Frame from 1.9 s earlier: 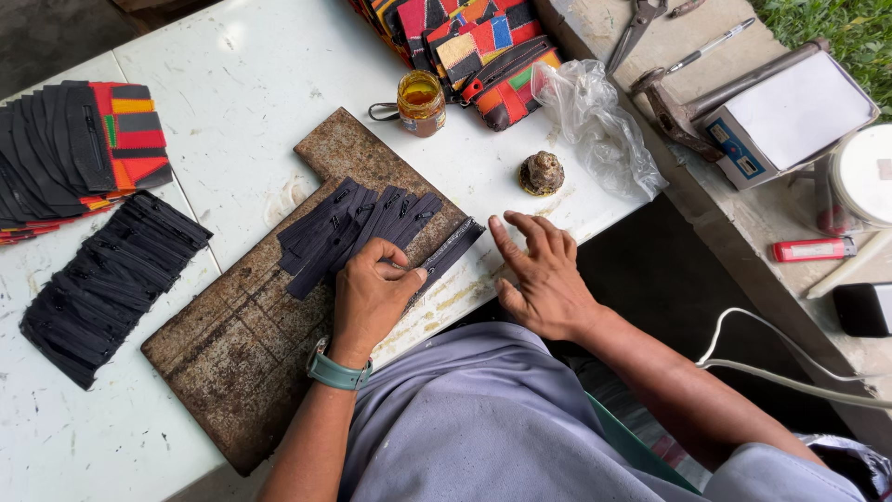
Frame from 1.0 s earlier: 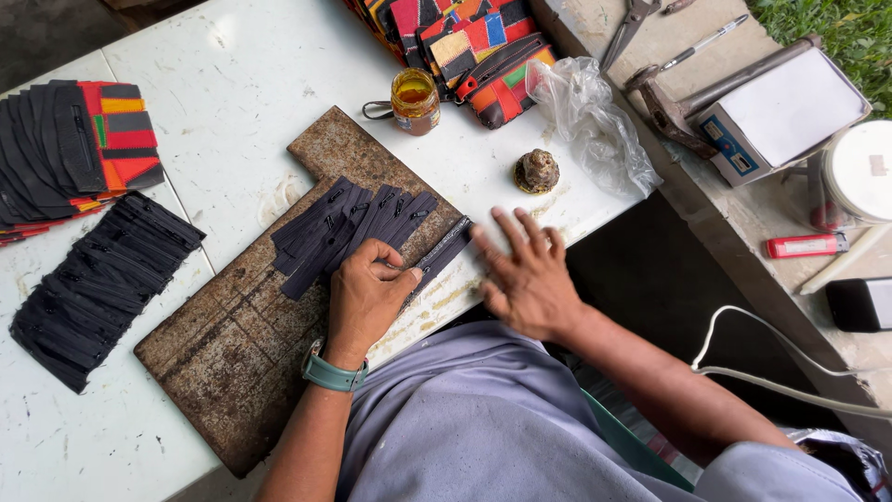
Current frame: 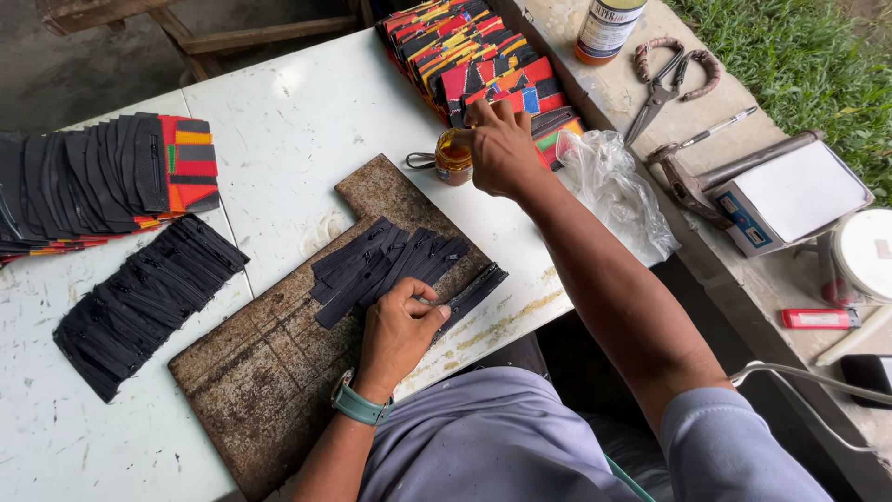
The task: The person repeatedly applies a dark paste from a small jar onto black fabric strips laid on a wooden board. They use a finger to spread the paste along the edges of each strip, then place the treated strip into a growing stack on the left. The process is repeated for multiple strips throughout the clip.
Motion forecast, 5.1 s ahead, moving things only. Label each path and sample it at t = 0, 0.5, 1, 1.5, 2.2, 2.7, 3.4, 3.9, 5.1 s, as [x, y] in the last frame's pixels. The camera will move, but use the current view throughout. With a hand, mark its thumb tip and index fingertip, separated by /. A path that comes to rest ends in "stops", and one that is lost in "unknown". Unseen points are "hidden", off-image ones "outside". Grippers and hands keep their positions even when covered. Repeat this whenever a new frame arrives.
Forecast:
black zipper strip: [470, 297] [467, 291] [468, 295] [470, 290] [470, 290] [468, 294] [468, 280] [294, 243] [129, 280]
left hand: [444, 308]/[430, 301] [442, 306]/[424, 298] [442, 307]/[424, 298] [444, 303]/[426, 295] [442, 305]/[424, 299] [441, 305]/[424, 299] [447, 293]/[434, 294] [292, 258]/[274, 261] [117, 285]/[70, 281]
right hand: [485, 159]/[456, 148] [509, 179]/[471, 163] [527, 361]/[506, 275] [519, 382]/[482, 301] [486, 392]/[474, 301] [473, 388]/[443, 319] [525, 308]/[516, 267] outside/[308, 498] [457, 336]/[433, 256]

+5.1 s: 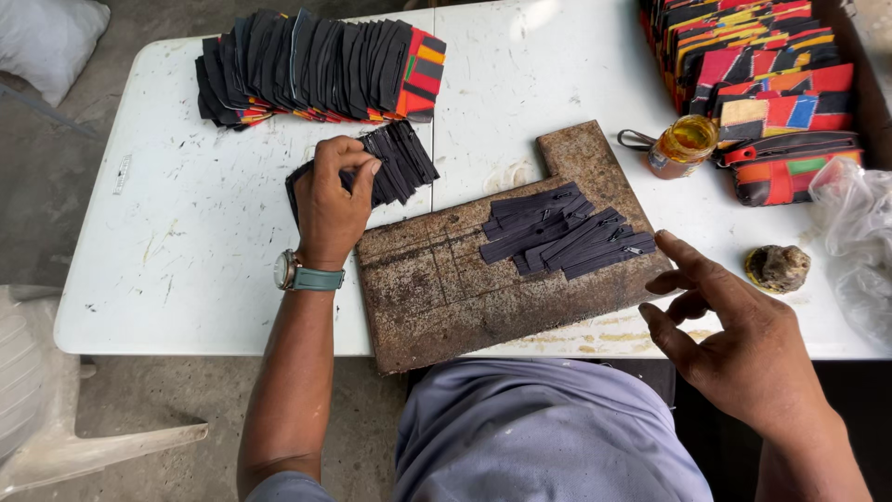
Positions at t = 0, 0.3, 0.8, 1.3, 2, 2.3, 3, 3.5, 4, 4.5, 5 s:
black zipper strip: [386, 162] [411, 161] [396, 158] hidden hidden hidden hidden hidden hidden hidden hidden
black zipper strip: hidden hidden hidden hidden [562, 201] [560, 211] [668, 278] [671, 280] [665, 275] [655, 282] [648, 285]
left hand: [377, 163]/[355, 147] [395, 156]/[376, 145] [380, 143]/[367, 129] [386, 144]/[388, 135] [562, 211]/[552, 201] [567, 216]/[562, 198] [659, 284]/[654, 278] [658, 286]/[651, 278] [658, 284]/[650, 274] [628, 292]/[623, 263] [620, 291]/[604, 269]
right hand: [648, 318]/[661, 231] [657, 321]/[672, 239] [667, 322]/[683, 240] [723, 262]/[741, 214] [677, 184]/[684, 144] [698, 180]/[708, 132] [738, 300]/[726, 265] [723, 310]/[707, 271] [735, 321]/[712, 290] [704, 375]/[710, 281] [672, 381]/[683, 285]

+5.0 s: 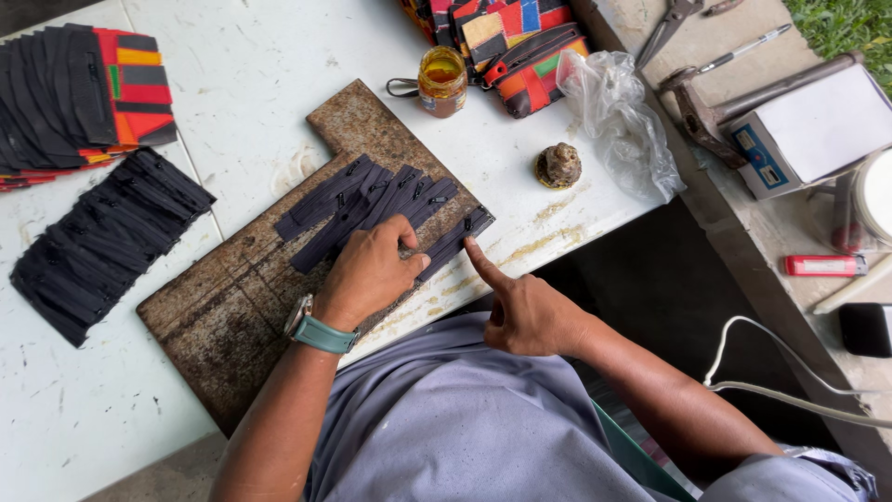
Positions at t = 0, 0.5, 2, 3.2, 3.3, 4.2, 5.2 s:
black zipper strip: [450, 243] [450, 242] [481, 236] [455, 241] stops
left hand: [428, 260]/[407, 244] [426, 262]/[410, 260] [477, 227]/[471, 218] [429, 265]/[405, 249] [431, 262]/[409, 248] [425, 259]/[406, 250] [426, 257]/[406, 248]
right hand: [499, 325]/[477, 231] [475, 331]/[442, 263] [484, 269]/[550, 154] [492, 150]/[496, 110] [479, 118]/[473, 80] [521, 243]/[487, 198] [526, 263]/[514, 198]

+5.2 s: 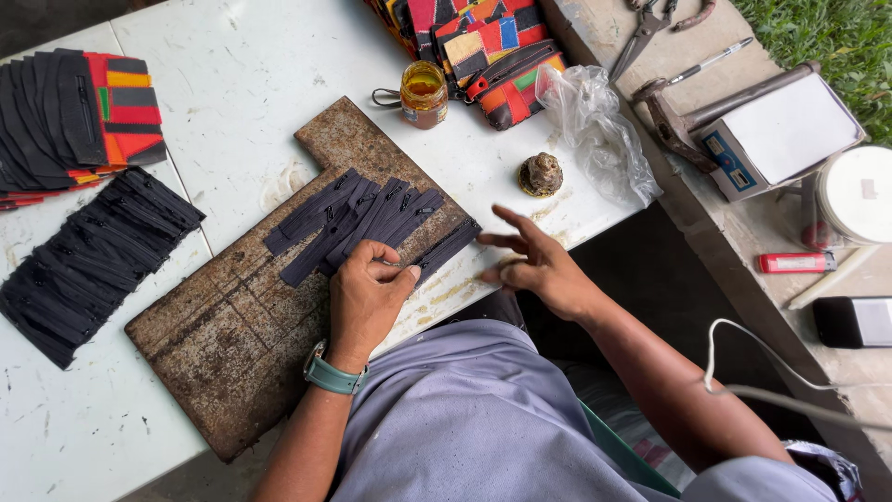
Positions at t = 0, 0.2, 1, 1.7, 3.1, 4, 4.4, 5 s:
black zipper strip: [445, 250] [447, 251] [442, 253] [439, 258] [439, 253] [439, 251] [435, 255] [371, 248]
left hand: [416, 270]/[397, 262] [416, 271]/[397, 262] [414, 274]/[394, 264] [409, 277]/[389, 267] [412, 271]/[393, 263] [409, 272]/[391, 262] [409, 273]/[390, 264] [346, 271]/[332, 267]
right hand: [514, 274]/[500, 212] [520, 281]/[503, 203] [479, 324]/[485, 226] [451, 346]/[438, 278] [491, 326]/[481, 224] [454, 337]/[420, 279] [483, 301]/[466, 246] [494, 276]/[478, 226]

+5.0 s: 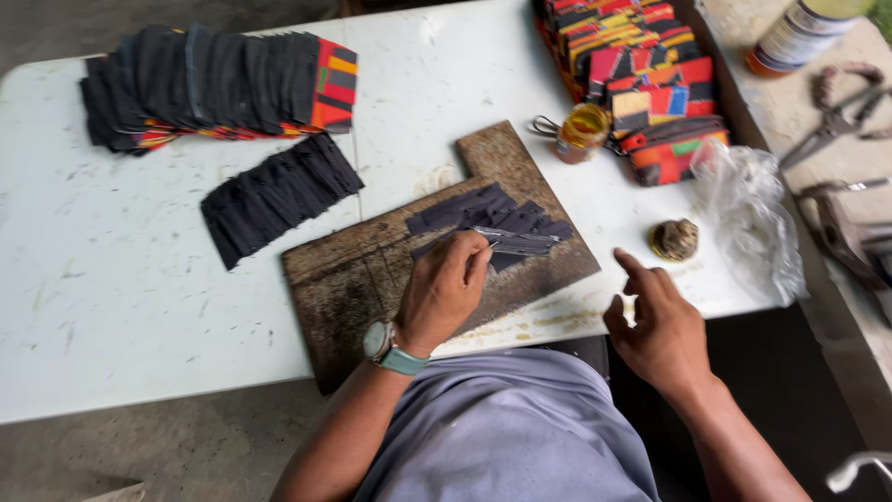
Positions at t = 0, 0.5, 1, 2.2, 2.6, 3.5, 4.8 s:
black zipper strip: [516, 243] [342, 206] [315, 171] hidden hidden hidden hidden
black zipper strip: hidden hidden hidden [468, 197] [588, 248] [583, 260] [571, 270]
left hand: [486, 257]/[479, 249] [314, 193]/[298, 181] [296, 159]/[286, 146] [474, 205]/[462, 198] [576, 264]/[574, 256] [571, 269]/[569, 261] [540, 270]/[558, 270]
right hand: [615, 305]/[616, 253] [618, 298]/[632, 244] [607, 299]/[612, 244] [628, 146]/[592, 131] [669, 185]/[648, 148] [638, 297]/[617, 261] [633, 133]/[592, 122]

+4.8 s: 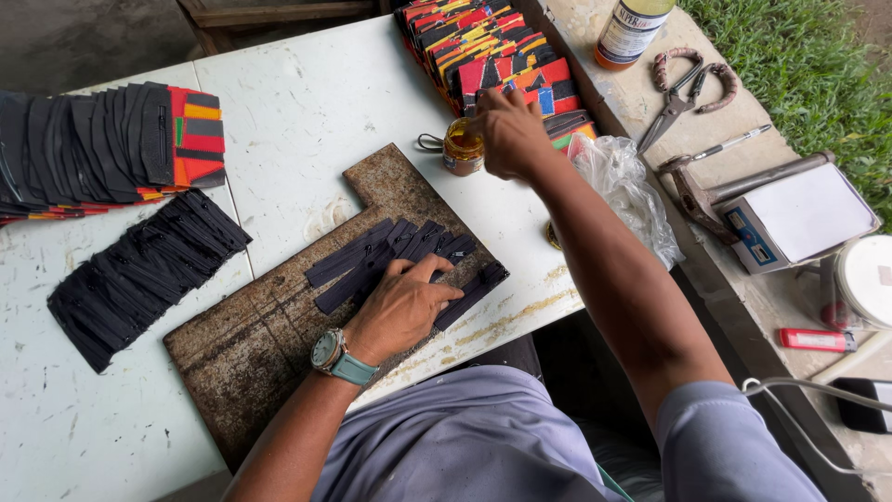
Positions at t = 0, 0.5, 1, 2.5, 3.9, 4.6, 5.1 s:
left hand: [441, 301]/[458, 297] [449, 310]/[462, 296] [448, 313]/[462, 297] [462, 268]/[468, 266] [441, 293]/[425, 283] [443, 306]/[424, 294] [447, 305]/[429, 297]
right hand: [503, 149]/[464, 143] [536, 362]/[507, 261] [511, 379]/[491, 289] [478, 389]/[447, 328] [510, 264]/[533, 210] [476, 169]/[464, 132] [472, 167]/[463, 137]

